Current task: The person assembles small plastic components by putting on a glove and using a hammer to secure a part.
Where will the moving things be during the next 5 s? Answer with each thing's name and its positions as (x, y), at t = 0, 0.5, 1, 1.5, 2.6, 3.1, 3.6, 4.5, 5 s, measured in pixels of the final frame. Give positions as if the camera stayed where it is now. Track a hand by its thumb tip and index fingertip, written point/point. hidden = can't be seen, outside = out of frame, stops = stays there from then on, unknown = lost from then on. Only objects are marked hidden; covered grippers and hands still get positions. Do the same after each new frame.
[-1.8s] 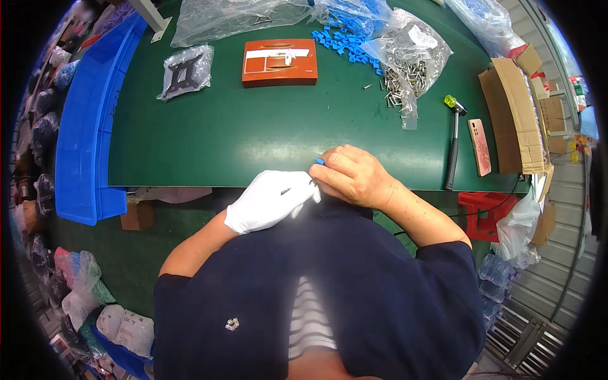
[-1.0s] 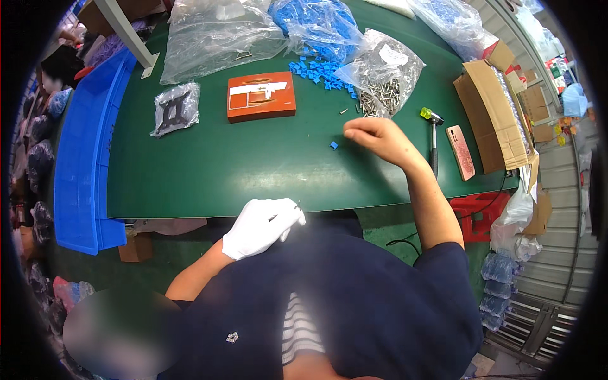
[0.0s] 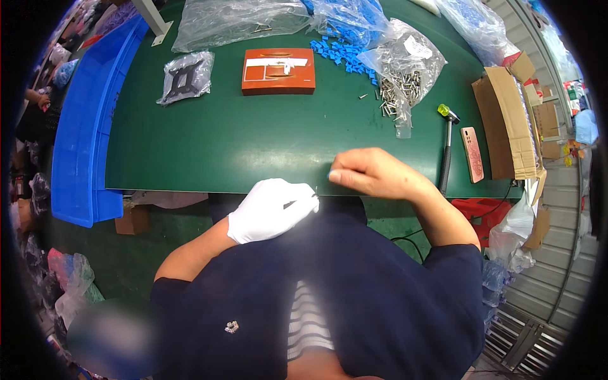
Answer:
black X-shaped bracket: hidden hidden hidden hidden hidden (298, 210) (302, 170) (293, 127) (295, 136)
small blue plastic clip: (331, 176) (321, 196) (318, 200) (341, 155) (318, 202) (289, 187) (275, 190) hidden hidden
small silver screw: (363, 96) (363, 96) (363, 96) (363, 96) (363, 96) (363, 96) hidden hidden (297, 127)
left hand: (313, 198)/(310, 209) (314, 207)/(308, 210) (315, 210)/(304, 214) (312, 203)/(307, 212) (312, 213)/(307, 218) (293, 174)/(291, 201) (297, 157)/(308, 145) (285, 132)/(293, 113) (296, 135)/(305, 126)
right hand: (334, 176)/(338, 179) (327, 198)/(333, 199) (325, 198)/(332, 198) (346, 158)/(356, 167) (323, 206)/(333, 207) (331, 138)/(333, 137) (361, 101)/(361, 98) (344, 111)/(338, 106) (309, 137)/(303, 133)

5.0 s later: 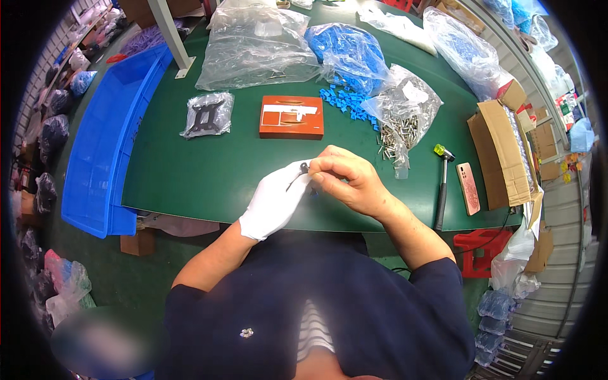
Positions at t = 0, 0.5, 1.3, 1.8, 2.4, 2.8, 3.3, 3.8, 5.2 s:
black X-shaped bracket: (305, 177) (304, 177) (308, 221) (308, 232) (309, 237) (305, 232) (307, 233) stops
small silver screw: (308, 168) (305, 168) hidden hidden hidden (308, 213) (308, 215) (309, 214) (314, 214)
left hand: (306, 175)/(314, 168) (306, 176)/(313, 173) (301, 210)/(310, 218) (302, 224)/(306, 228) (305, 224)/(303, 235) (302, 220)/(307, 231) (304, 219)/(308, 233) (305, 219)/(308, 231) (311, 220)/(310, 230)
right hand: (318, 177)/(312, 174) (317, 177)/(310, 172) (314, 200)/(305, 191) (312, 211)/(309, 204) (314, 214)/(311, 207) (399, 136)/(397, 129) (399, 132)/(401, 131) (399, 130)/(399, 127) (363, 121)/(363, 117)

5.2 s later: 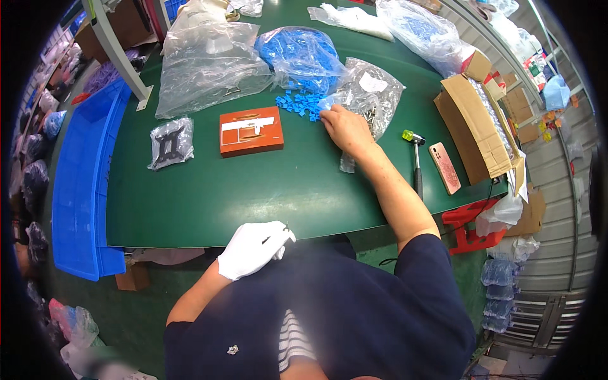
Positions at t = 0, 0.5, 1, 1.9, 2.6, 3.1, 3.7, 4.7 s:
black X-shaped bracket: (288, 244) (288, 246) (288, 246) (294, 245) hidden hidden (278, 258) (292, 211)
small blue plastic clip: hidden hidden (308, 140) hidden (299, 243) (286, 245) (271, 248) (265, 224)
left hand: (286, 231)/(288, 240) (286, 232)/(289, 241) (285, 232)/(290, 241) (291, 240)/(291, 249) (297, 248)/(295, 253) (301, 259)/(295, 261) (272, 236)/(281, 249) (277, 195)/(295, 187)
right hand: (325, 120)/(325, 117) (301, 121)/(301, 118) (314, 136)/(302, 133) (299, 216)/(295, 217) (305, 239)/(296, 236) (307, 254)/(298, 252) (293, 237)/(280, 208) (328, 164)/(324, 158)

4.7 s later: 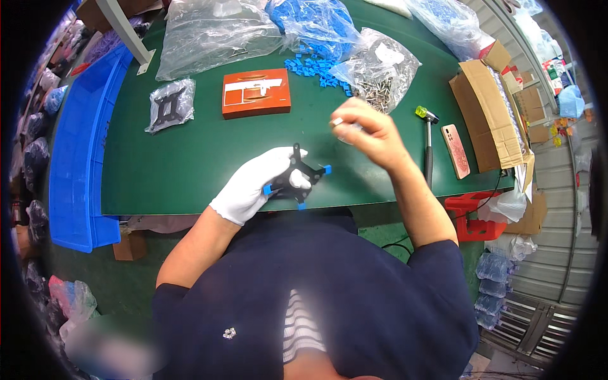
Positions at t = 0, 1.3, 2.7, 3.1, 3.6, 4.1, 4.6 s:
black X-shaped bracket: (296, 179) (296, 186) (300, 194) (299, 196) (295, 194) (295, 214) (292, 213)
small blue plastic clip: (301, 206) (297, 217) (297, 230) (295, 233) (293, 224) hidden hidden
small silver screw: (336, 122) hidden (298, 162) hidden hidden hidden hidden
left hand: (281, 160)/(301, 153) (289, 155)/(306, 161) (298, 173)/(306, 182) (292, 174)/(305, 181) (284, 171)/(294, 173) (288, 200)/(295, 214) (283, 195)/(285, 210)
right hand: (338, 131)/(334, 125) (294, 147)/(283, 140) (303, 155)/(298, 153) (305, 163)/(297, 157) (303, 171)/(288, 159) (298, 190)/(292, 182) (291, 185)/(287, 179)

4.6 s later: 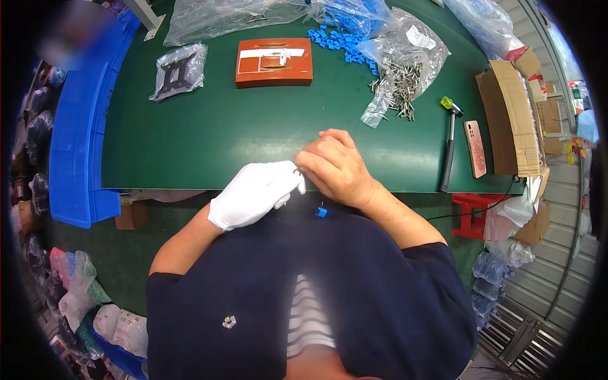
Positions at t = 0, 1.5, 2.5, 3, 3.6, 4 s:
right hand: (303, 165)/(301, 158) (335, 48)/(327, 42) (319, 65)/(341, 69) (325, 80)/(343, 81) (342, 74)/(331, 67) (331, 76)/(328, 67)

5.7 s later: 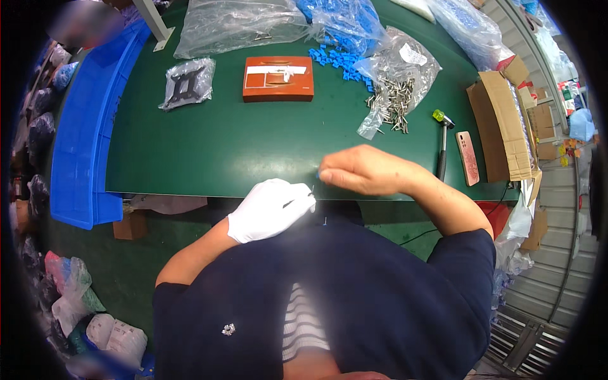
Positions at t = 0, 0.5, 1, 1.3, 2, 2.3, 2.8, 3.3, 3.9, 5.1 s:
left hand: (307, 198)/(305, 210) (313, 208)/(307, 210) (315, 207)/(307, 210) (314, 207)/(308, 209) (314, 212)/(306, 214) (315, 211)/(309, 217) (310, 204)/(308, 214) (308, 205)/(305, 211) (307, 205)/(304, 210) (306, 211)/(301, 215)
right hand: (324, 177)/(329, 178) (325, 193)/(331, 193) (327, 195)/(331, 193) (325, 202)/(332, 200) (323, 203)/(335, 201) (320, 205)/(333, 206) (339, 158)/(348, 164) (324, 190)/(336, 193) (320, 192)/(328, 195) (313, 203)/(324, 203)

